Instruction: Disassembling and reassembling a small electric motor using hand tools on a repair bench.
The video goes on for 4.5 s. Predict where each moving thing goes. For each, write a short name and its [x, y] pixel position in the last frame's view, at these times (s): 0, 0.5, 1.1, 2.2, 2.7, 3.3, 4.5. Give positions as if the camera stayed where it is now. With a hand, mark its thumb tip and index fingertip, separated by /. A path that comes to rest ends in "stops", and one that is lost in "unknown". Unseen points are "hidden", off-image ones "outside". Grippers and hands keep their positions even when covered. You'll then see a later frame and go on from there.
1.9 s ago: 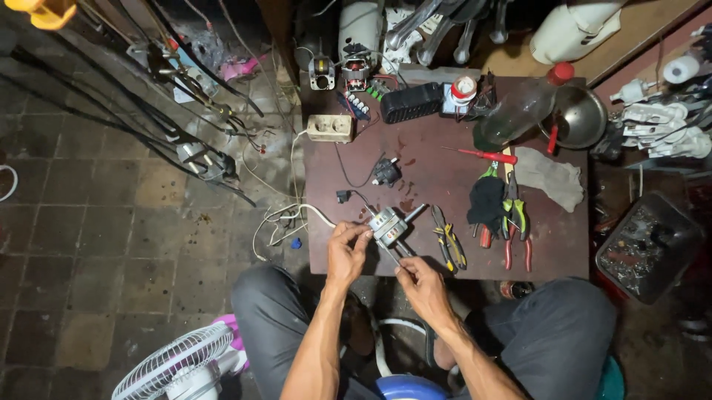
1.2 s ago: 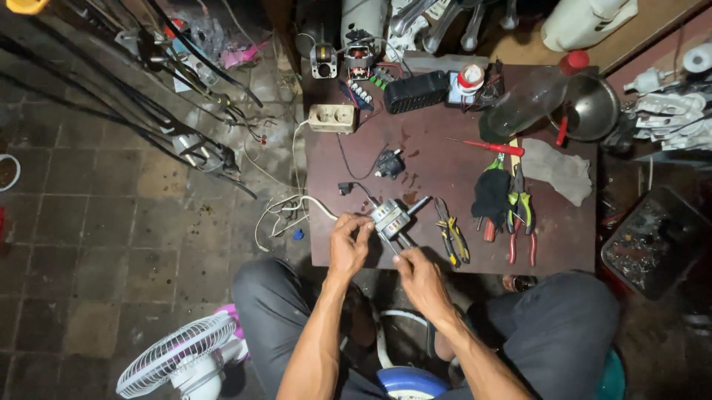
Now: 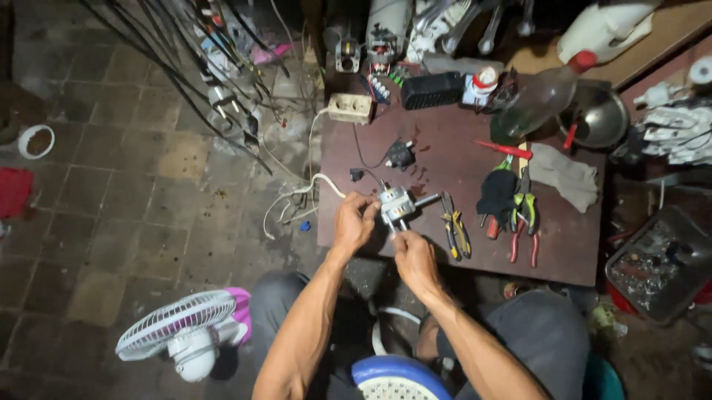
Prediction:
long screwdriver with red-orange handle: [397, 237] [397, 242] [392, 236] [393, 237] [390, 231] [414, 252] [397, 246]
left hand: [378, 205]/[378, 203] [376, 204]/[378, 201] [376, 208]/[377, 207] [377, 210]/[377, 208] [376, 212]/[376, 210] [391, 226]/[377, 200] [391, 222]/[377, 206]
right hand: [397, 236]/[395, 238] [389, 242]/[399, 241] [392, 237]/[392, 241] [386, 236]/[394, 236] [385, 232]/[384, 235] [409, 261]/[414, 238] [397, 250]/[396, 242]

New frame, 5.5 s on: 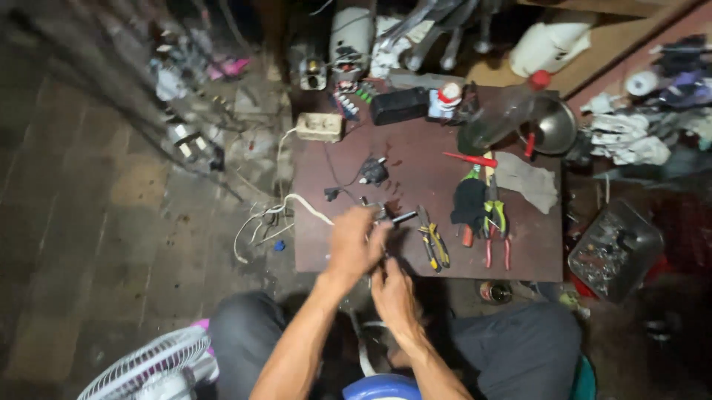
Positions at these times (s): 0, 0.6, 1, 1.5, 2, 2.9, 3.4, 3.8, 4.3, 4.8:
long screwdriver with red-orange handle: hidden [384, 254] [384, 260] [377, 259] [371, 253] [377, 266] [445, 223] [434, 223] stops
black cloth rag: [468, 203] [464, 196] [346, 201] [357, 226] [355, 222] [353, 224] [361, 268] [388, 272] [393, 264] [388, 221]
left hand: [391, 223]/[381, 216] [473, 205]/[478, 194] [333, 209]/[337, 199] [345, 245]/[354, 207] [358, 245]/[352, 210] [348, 249]/[351, 212] [368, 281]/[354, 259] [379, 284]/[392, 270] [383, 271]/[385, 268] [373, 267]/[372, 264]
right hand: [378, 269]/[380, 268] [404, 261]/[404, 259] [377, 266]/[378, 262] [378, 264]/[377, 261] [371, 260]/[375, 265] [383, 264]/[377, 277] [448, 232]/[454, 229] [405, 287]/[386, 266] [395, 272]/[399, 270] [379, 227]/[387, 224]

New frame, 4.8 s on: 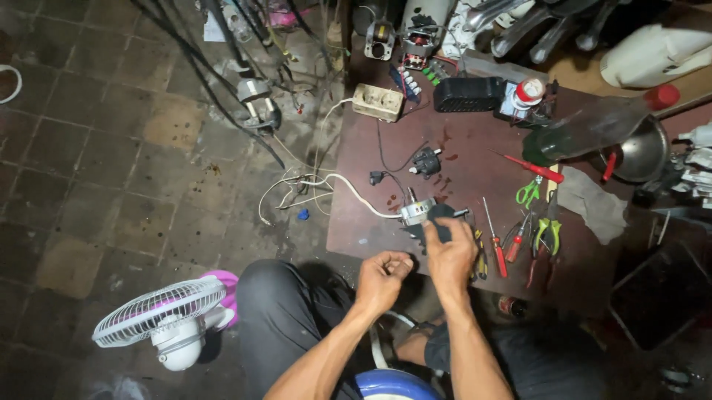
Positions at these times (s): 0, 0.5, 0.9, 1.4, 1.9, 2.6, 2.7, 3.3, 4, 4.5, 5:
silver electric fan motor: [418, 213] [423, 217] [426, 219] [423, 221] [421, 219] [420, 222] [419, 224] [405, 227] stops
black cloth rag: [438, 220] [431, 264] [411, 277] [393, 285] [436, 320] [459, 303] [476, 290] [496, 228] [512, 238] stops
black plastic motor gearbox: [426, 161] [426, 161] [426, 161] [426, 161] [426, 161] [426, 161] [426, 161] [426, 161] [433, 157] [486, 208] [479, 229]
left hand: [410, 264]/[409, 260] [413, 274]/[418, 275] [398, 260]/[400, 267] [380, 260]/[384, 264] [400, 262]/[403, 271] [389, 257]/[392, 273] [374, 247]/[380, 265] [354, 228]/[358, 242] [360, 232]/[356, 234] stops
right hand: [426, 224]/[436, 223] [424, 258]/[439, 250] [409, 258]/[412, 268] [408, 268]/[404, 267] [443, 305]/[451, 302] [477, 291]/[476, 289] [493, 287]/[493, 279] [489, 239]/[499, 226] [421, 162]/[437, 163] [498, 216]/[494, 198] [495, 238]/[485, 223]

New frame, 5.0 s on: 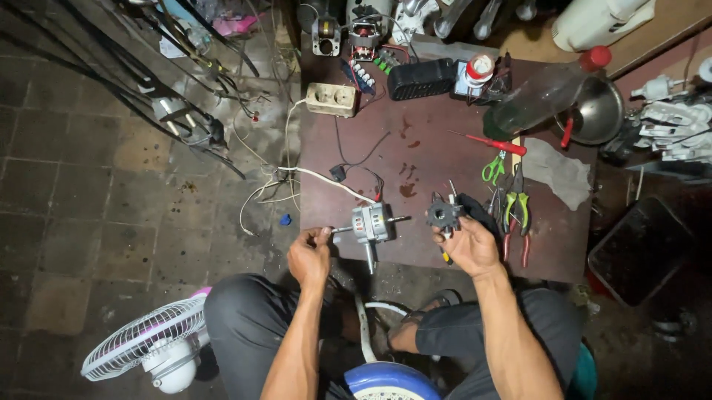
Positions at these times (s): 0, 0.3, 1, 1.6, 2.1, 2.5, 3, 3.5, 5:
black cloth rag: [476, 213] [476, 213] [476, 213] [476, 213] [476, 213] [476, 213] [476, 213] [476, 213] [404, 210]
black plastic motor gearbox: [444, 213] [424, 216] [398, 220] [394, 220] [394, 223] [395, 226] [394, 228] [398, 232] [395, 234]
left hand: [327, 230]/[323, 235] [327, 230]/[324, 234] [326, 231]/[315, 230] [327, 231]/[315, 230] [327, 231]/[315, 230] [324, 230]/[317, 233] [402, 245]/[328, 232] [410, 239]/[337, 228] [401, 238]/[336, 229]
right hand: [460, 220]/[448, 207] [428, 226]/[430, 203] [400, 230]/[410, 207] [396, 227]/[405, 209] [397, 232]/[403, 211] [397, 234]/[411, 217] [416, 242]/[408, 228] [417, 254]/[414, 235] [403, 211]/[406, 201]

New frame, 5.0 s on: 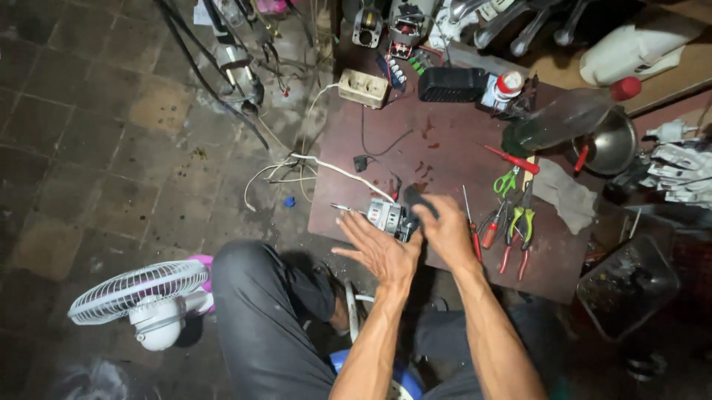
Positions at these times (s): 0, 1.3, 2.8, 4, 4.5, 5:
silver electric fan motor: [384, 217] [370, 212] [372, 215] [380, 209] [383, 216] [382, 220]
black cloth rag: [418, 204] [388, 213] [381, 230] [393, 238] [384, 255] [389, 262]
black plastic motor gearbox: [407, 226] hidden [395, 204] [408, 203] [419, 192] [419, 192]
left hand: [410, 231]/[352, 211] [385, 227]/[345, 213] [320, 218]/[325, 225] [327, 218]/[331, 227] stops
right hand: [416, 206]/[420, 197] [385, 221]/[385, 207] [378, 223]/[376, 218] [397, 229]/[394, 222] [390, 236]/[385, 229] [393, 257]/[387, 248]

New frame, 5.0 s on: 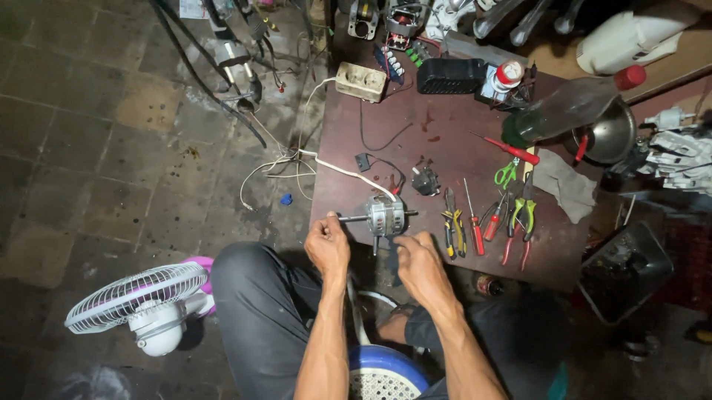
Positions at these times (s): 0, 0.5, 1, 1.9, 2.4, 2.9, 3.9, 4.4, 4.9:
silver electric fan motor: [385, 216] [380, 201] [374, 202] [385, 201] stops
black cloth rag: [395, 258] [473, 224] [460, 210] [497, 224] stops
black plastic motor gearbox: [425, 181] [425, 181] [425, 181] [444, 218] [451, 231] [427, 203] [406, 205] stops
left hand: [331, 217]/[335, 227] [329, 206]/[331, 214] [322, 197]/[320, 201] [445, 234]/[429, 210] [444, 239]/[440, 219] [339, 216]/[331, 206] [345, 215]/[330, 201] [359, 209]/[332, 198] [423, 222]/[364, 192]
right hand: [399, 253]/[393, 244] [480, 226]/[477, 214] [453, 205]/[462, 189] [442, 236]/[459, 197] [470, 233]/[458, 211] [426, 207]/[435, 191] [404, 211]/[413, 193] [408, 215]/[413, 199] [411, 214]/[413, 205]

